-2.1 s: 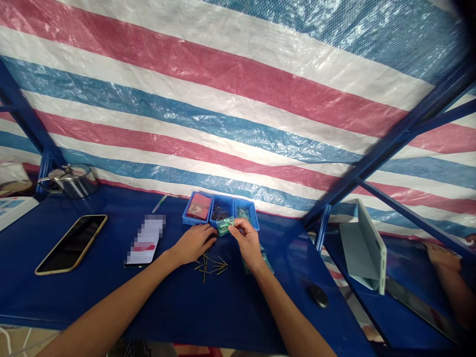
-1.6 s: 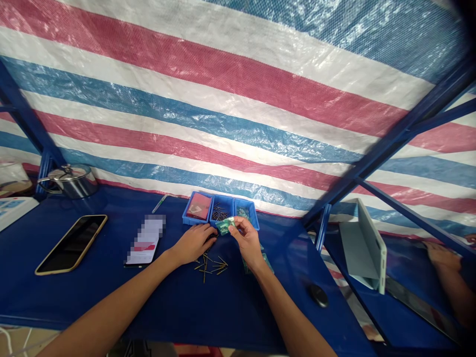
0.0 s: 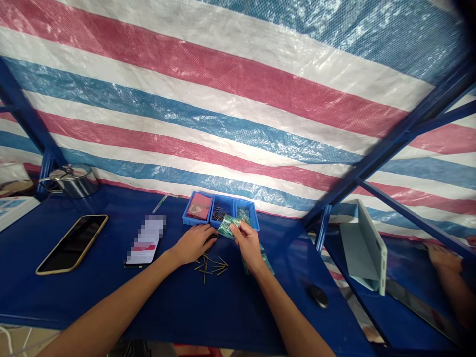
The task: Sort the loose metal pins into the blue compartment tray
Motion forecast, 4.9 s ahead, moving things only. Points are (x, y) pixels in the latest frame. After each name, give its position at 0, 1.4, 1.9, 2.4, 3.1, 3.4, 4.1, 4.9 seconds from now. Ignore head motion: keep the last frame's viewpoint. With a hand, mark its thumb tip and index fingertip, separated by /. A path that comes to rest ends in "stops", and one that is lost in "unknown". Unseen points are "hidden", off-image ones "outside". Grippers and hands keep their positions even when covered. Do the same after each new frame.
small green plastic parts bag: (228, 227) (225, 233) (225, 226) (232, 224) (247, 217) stops
right hand: (231, 225)/(235, 234) (230, 227)/(230, 232) (234, 226)/(229, 225) (236, 224)/(235, 225) (254, 217)/(254, 218) (250, 220)/(248, 217) (235, 236)/(240, 246) (225, 241)/(225, 240)

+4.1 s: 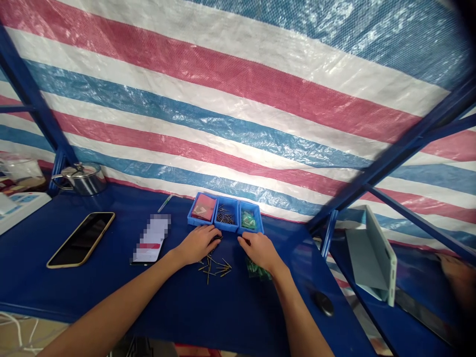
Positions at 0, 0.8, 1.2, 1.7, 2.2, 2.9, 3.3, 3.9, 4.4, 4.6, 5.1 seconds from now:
small green plastic parts bag: hidden (234, 241) (230, 244) (231, 239) (230, 238) (233, 239) (228, 228) (230, 229) (228, 231) stops
right hand: (239, 238)/(244, 248) (229, 243)/(229, 242) (227, 246)/(225, 244) (234, 233)/(229, 239) (239, 227)/(234, 230) (239, 226)/(235, 236) (230, 231)/(231, 230) (232, 230)/(231, 231) (229, 233)/(228, 233) (230, 232)/(228, 231) (229, 233)/(226, 229)

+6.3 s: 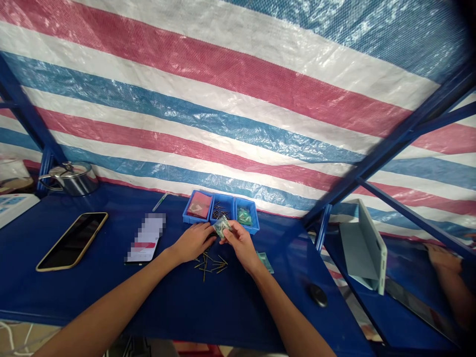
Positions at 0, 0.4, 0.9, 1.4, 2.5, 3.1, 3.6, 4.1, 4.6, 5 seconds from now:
small green plastic parts bag: (222, 227) (222, 229) (220, 232) (226, 225) (231, 221) (229, 224) (224, 228) stops
right hand: (225, 230)/(222, 228) (225, 230)/(225, 228) (224, 230)/(224, 227) (232, 224)/(229, 228) (233, 225)/(234, 215) (230, 226)/(230, 224) (229, 227)/(230, 219) (230, 226)/(229, 216) (233, 224)/(234, 225) (235, 224)/(228, 225)

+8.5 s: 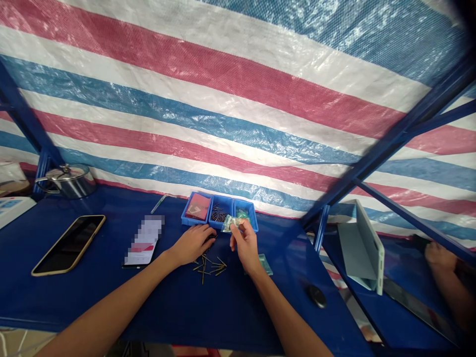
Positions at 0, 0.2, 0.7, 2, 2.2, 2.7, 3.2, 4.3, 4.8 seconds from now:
small green plastic parts bag: (229, 224) (228, 227) (229, 227) (245, 218) (249, 216) (243, 216) stops
small green plastic parts bag: (265, 265) (265, 265) (265, 265) (265, 265) (265, 265) (265, 265) (265, 265) (265, 265) (247, 241)
right hand: (232, 225)/(235, 228) (232, 225)/(235, 222) (230, 228)/(229, 225) (243, 223)/(244, 220) (251, 222)/(254, 211) (252, 220)/(247, 214) (250, 220)/(250, 220) (249, 222)/(247, 221) (238, 256)/(238, 249)

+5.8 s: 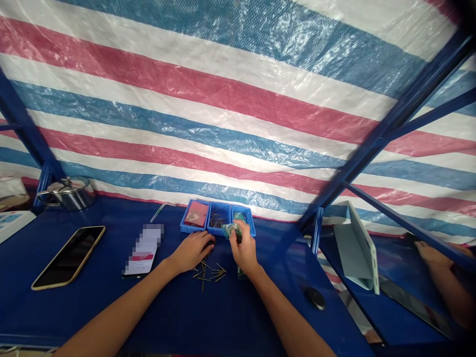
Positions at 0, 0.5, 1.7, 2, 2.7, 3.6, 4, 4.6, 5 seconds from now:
right hand: (234, 233)/(234, 223) (228, 239)/(223, 225) (225, 234)/(227, 231) (223, 235)/(224, 234) (229, 231)/(230, 238) (229, 231)/(229, 227) (229, 230)/(232, 231) (225, 232)/(226, 233) (227, 230)/(224, 231)

